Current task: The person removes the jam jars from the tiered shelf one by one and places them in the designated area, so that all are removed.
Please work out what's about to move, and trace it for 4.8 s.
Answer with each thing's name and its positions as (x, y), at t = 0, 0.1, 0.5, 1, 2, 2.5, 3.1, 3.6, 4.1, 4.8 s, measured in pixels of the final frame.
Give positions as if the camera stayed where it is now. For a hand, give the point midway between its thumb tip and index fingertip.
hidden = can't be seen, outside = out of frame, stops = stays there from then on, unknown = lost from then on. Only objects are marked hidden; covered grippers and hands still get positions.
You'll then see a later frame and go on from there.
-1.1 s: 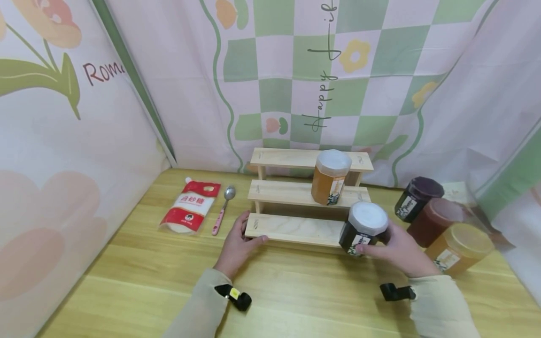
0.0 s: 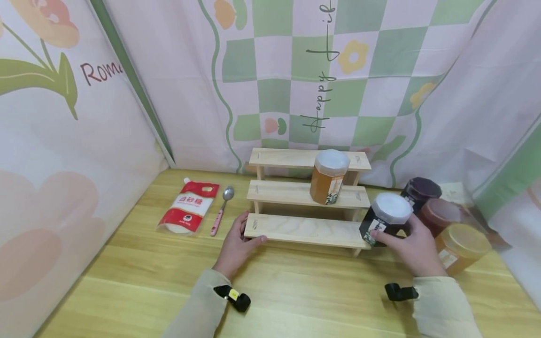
dark jam jar with white lid: (385, 219) (389, 217) (398, 214) (389, 218) (386, 212) (384, 201) (382, 195) stops
right hand: (394, 218) (397, 217) (406, 213) (397, 219) (394, 213) (392, 202) (392, 200) (394, 200) (400, 205) (408, 195)

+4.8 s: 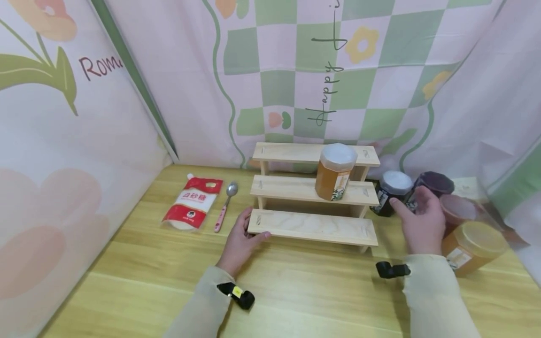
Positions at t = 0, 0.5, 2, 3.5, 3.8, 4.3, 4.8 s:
orange jam jar with white lid: (335, 172) (335, 172) (336, 171) (383, 196) (394, 197) (415, 198) (410, 205)
right hand: (418, 191) (409, 184) (343, 174) (384, 197) (397, 199) (419, 196) (416, 203)

